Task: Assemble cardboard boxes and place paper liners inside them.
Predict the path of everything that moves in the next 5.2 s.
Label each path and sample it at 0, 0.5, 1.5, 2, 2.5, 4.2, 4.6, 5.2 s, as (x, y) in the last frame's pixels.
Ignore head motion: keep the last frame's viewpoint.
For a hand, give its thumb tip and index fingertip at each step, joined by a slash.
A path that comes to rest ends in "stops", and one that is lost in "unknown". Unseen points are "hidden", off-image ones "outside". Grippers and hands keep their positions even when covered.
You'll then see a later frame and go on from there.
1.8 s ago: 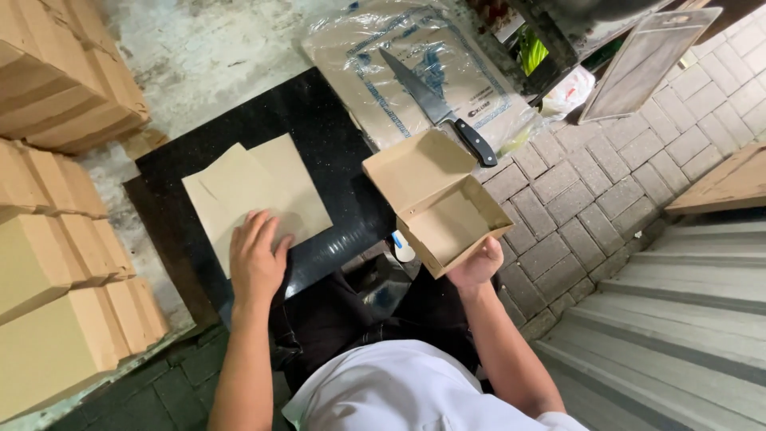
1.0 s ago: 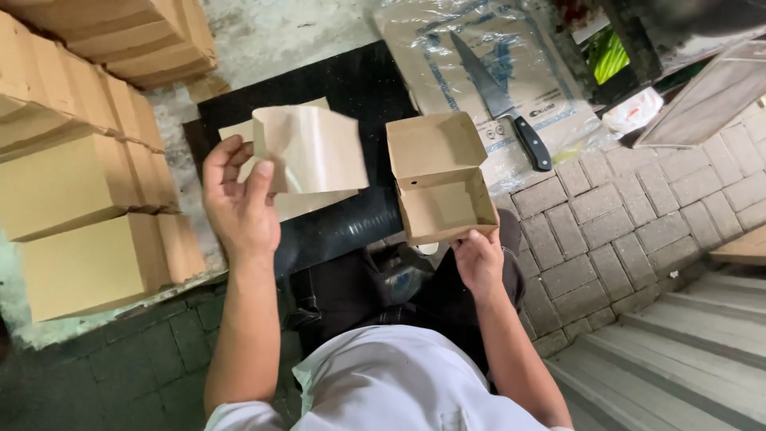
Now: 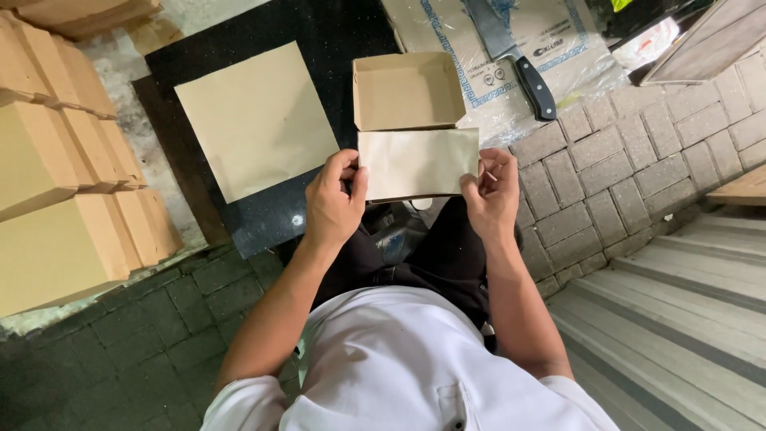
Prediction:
brown cardboard box with hinged lid: (413, 128) (415, 147) (416, 145) (421, 165) (412, 168) hidden hidden hidden
square beige paper sheet: (257, 121) (257, 121) (257, 121) (257, 121) (257, 121) (257, 121) (257, 121) (294, 118)
left hand: (362, 168)/(355, 155) (398, 226)/(380, 196) (364, 108)/(340, 79) (374, 199)/(393, 177) (393, 209)/(387, 181) (347, 170)/(324, 168) (349, 173)/(323, 161) (336, 169)/(327, 158)
right hand: (466, 176)/(484, 155) (460, 178)/(457, 168) (452, 206)/(486, 173) (453, 191)/(501, 159) (465, 201)/(481, 174) unknown

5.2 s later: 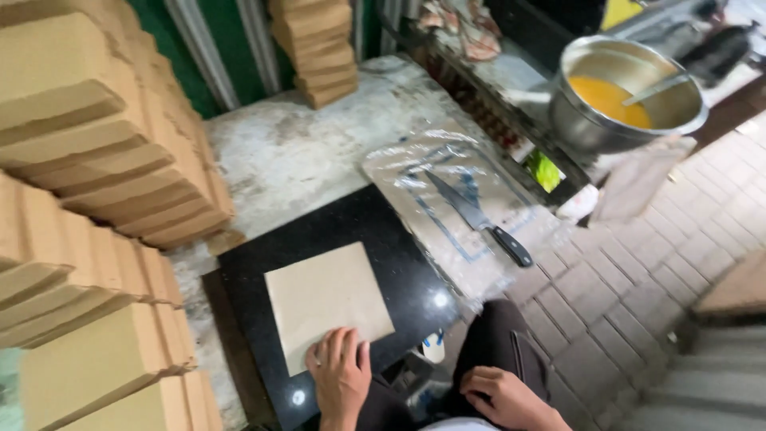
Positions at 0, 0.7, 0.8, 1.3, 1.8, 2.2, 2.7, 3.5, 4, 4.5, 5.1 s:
square beige paper sheet: (328, 305) (345, 315) (337, 312) (360, 310) (392, 322) (394, 337) (391, 340) (380, 342) stops
left hand: (365, 343)/(356, 335) (383, 352)/(387, 343) (368, 346)/(375, 338) (376, 351)/(386, 351) (352, 372)/(354, 368) (350, 350)/(345, 343) (349, 365)/(347, 338) (394, 369)/(382, 354) (393, 369)/(382, 356) (394, 367)/(382, 355) (389, 362)/(382, 354)
right hand: (463, 392)/(458, 391) (475, 369)/(512, 342) (475, 373)/(512, 345) (453, 348)/(454, 335) (442, 336)/(433, 323) (438, 336)/(440, 325) (432, 336)/(443, 334) (430, 329)/(440, 327) (430, 331)/(441, 328) (429, 331)/(441, 329) (414, 349)/(438, 312)

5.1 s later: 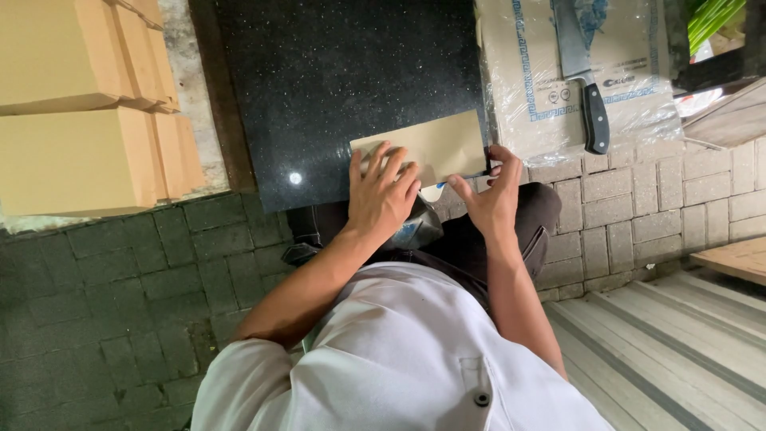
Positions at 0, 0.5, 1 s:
square beige paper sheet: (419, 150) (409, 136) (400, 136)
left hand: (419, 178)/(414, 166) (412, 168)/(403, 155) (406, 169)/(396, 156)
right hand: (449, 177)/(496, 150) (434, 175)/(499, 134) (412, 165)/(474, 110)

